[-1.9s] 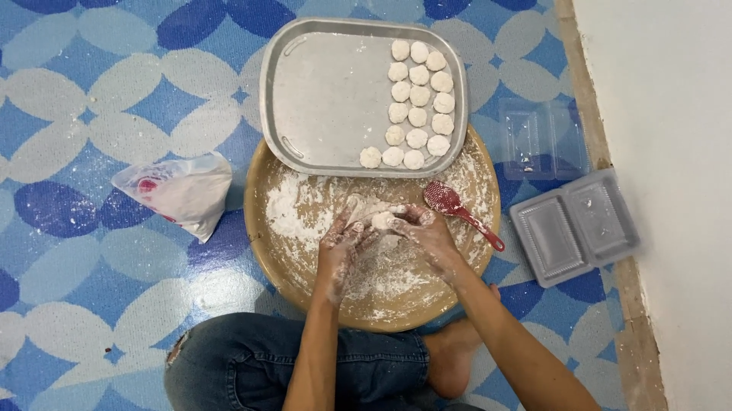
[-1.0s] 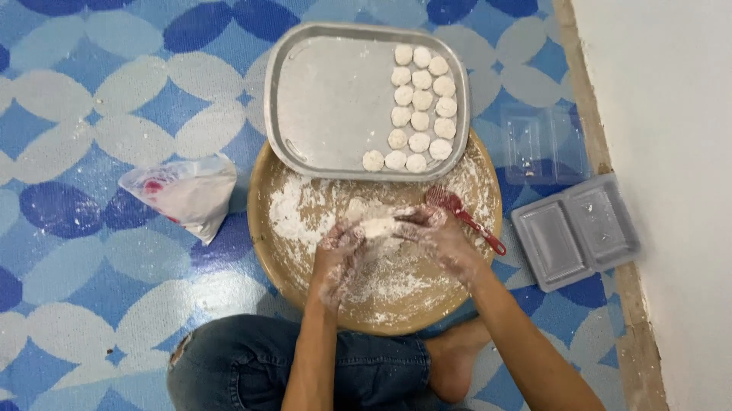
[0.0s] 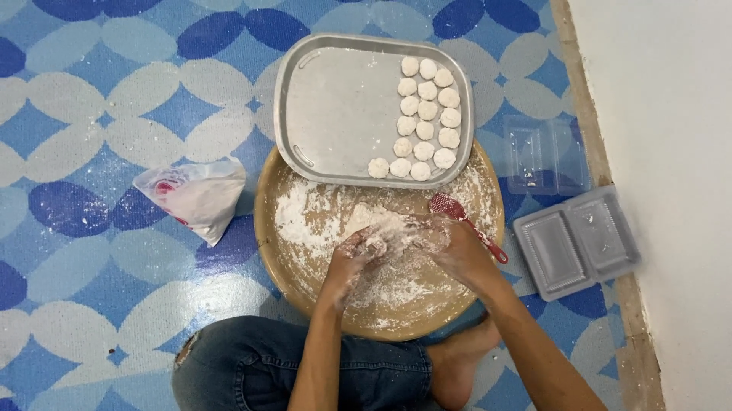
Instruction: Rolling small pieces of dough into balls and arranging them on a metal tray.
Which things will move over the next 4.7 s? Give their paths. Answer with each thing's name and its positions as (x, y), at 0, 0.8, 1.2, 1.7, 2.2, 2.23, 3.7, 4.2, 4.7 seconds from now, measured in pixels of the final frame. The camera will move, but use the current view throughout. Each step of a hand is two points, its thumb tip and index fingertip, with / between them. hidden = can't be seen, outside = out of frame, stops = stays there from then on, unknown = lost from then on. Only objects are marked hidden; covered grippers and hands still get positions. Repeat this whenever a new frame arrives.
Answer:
small white dough ball: (376, 242) (370, 249) (372, 250) hidden hidden hidden (392, 240) (372, 259) (380, 257)
left hand: (379, 255)/(366, 243) (361, 245)/(369, 226) (365, 237)/(358, 244) (351, 232)/(373, 217) (346, 243)/(386, 229) (339, 244)/(377, 229) (357, 248)/(384, 229) (346, 233)/(370, 216) (383, 207)/(398, 226)
right hand: (410, 242)/(408, 227) (392, 282)/(390, 246) (412, 272)/(380, 238) (372, 267)/(362, 223) (410, 220)/(383, 229) (404, 227)/(376, 232) (400, 263)/(389, 229) (384, 284)/(373, 248) (413, 261)/(401, 217)

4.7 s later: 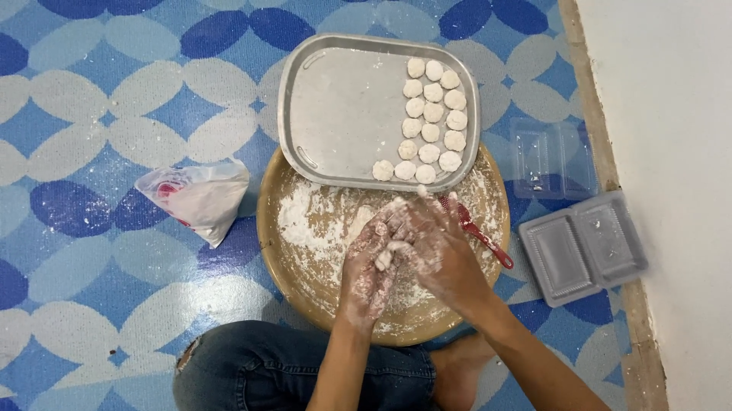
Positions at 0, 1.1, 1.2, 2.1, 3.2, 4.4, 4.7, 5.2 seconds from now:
small white dough ball: (383, 259) (361, 243) (367, 244) hidden (380, 247) (389, 229) (412, 219) (312, 217)
left hand: (386, 209)/(401, 228) (324, 221)/(355, 189) (331, 218)/(359, 194) (398, 254)/(376, 211) (384, 218)/(378, 204) (394, 231)/(383, 220) (360, 234)/(366, 232) (358, 258)/(353, 253)
right hand: (417, 263)/(404, 218) (402, 286)/(399, 239) (404, 281)/(406, 247) (390, 245)/(385, 198) (418, 255)/(399, 200) (390, 255)/(387, 229) (413, 238)/(417, 218) (320, 240)/(312, 216)

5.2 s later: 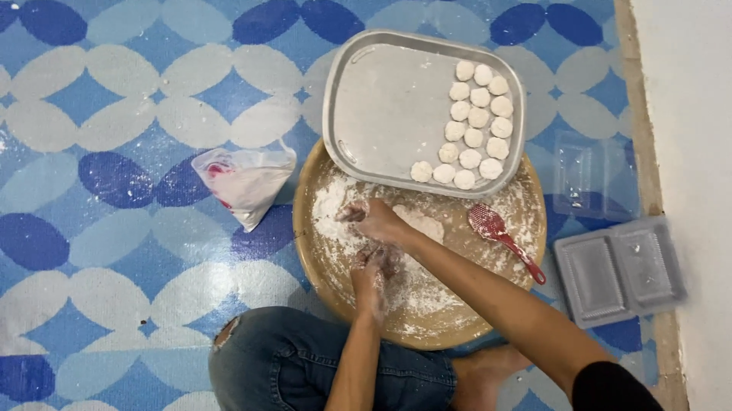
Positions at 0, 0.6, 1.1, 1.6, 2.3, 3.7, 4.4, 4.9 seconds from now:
small white dough ball: (344, 212) (348, 210) (345, 199) (348, 197) (352, 195) (394, 244) (411, 241) (405, 247)
left hand: (384, 257)/(378, 251) (394, 264)/(387, 263) (387, 261)/(377, 265) (374, 259)/(363, 266) (368, 261)/(357, 259) (387, 231)/(395, 231) (407, 246)/(412, 254) (417, 260)/(391, 254)
right hand: (351, 236)/(343, 211) (359, 227)/(361, 220) (352, 214)/(347, 209) (360, 220)/(360, 219) (359, 200)/(356, 199) (415, 269)/(414, 253) (421, 248)/(424, 247) (427, 261)/(418, 249)

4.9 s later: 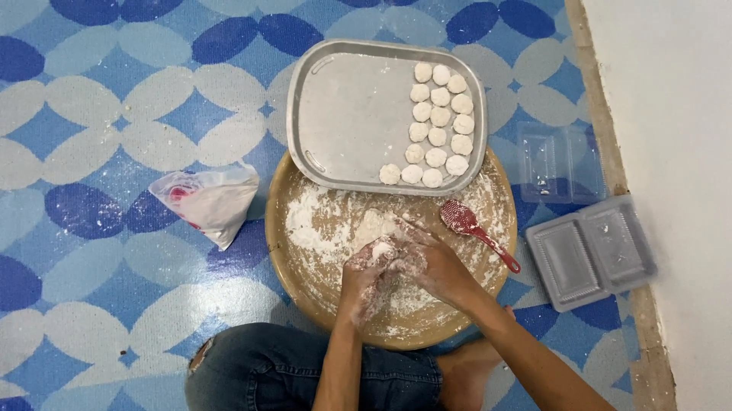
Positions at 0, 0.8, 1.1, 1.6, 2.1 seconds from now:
small white dough ball: (383, 249) (392, 249) (393, 252) (400, 244) (397, 244)
left hand: (399, 261)/(374, 256) (377, 255)/(378, 259) (385, 261)/(365, 260) (395, 260)/(382, 253) (401, 256)/(389, 254)
right hand: (401, 263)/(393, 251) (409, 271)/(411, 271) (412, 277)/(401, 248) (412, 263)/(411, 247) (409, 255)/(412, 249)

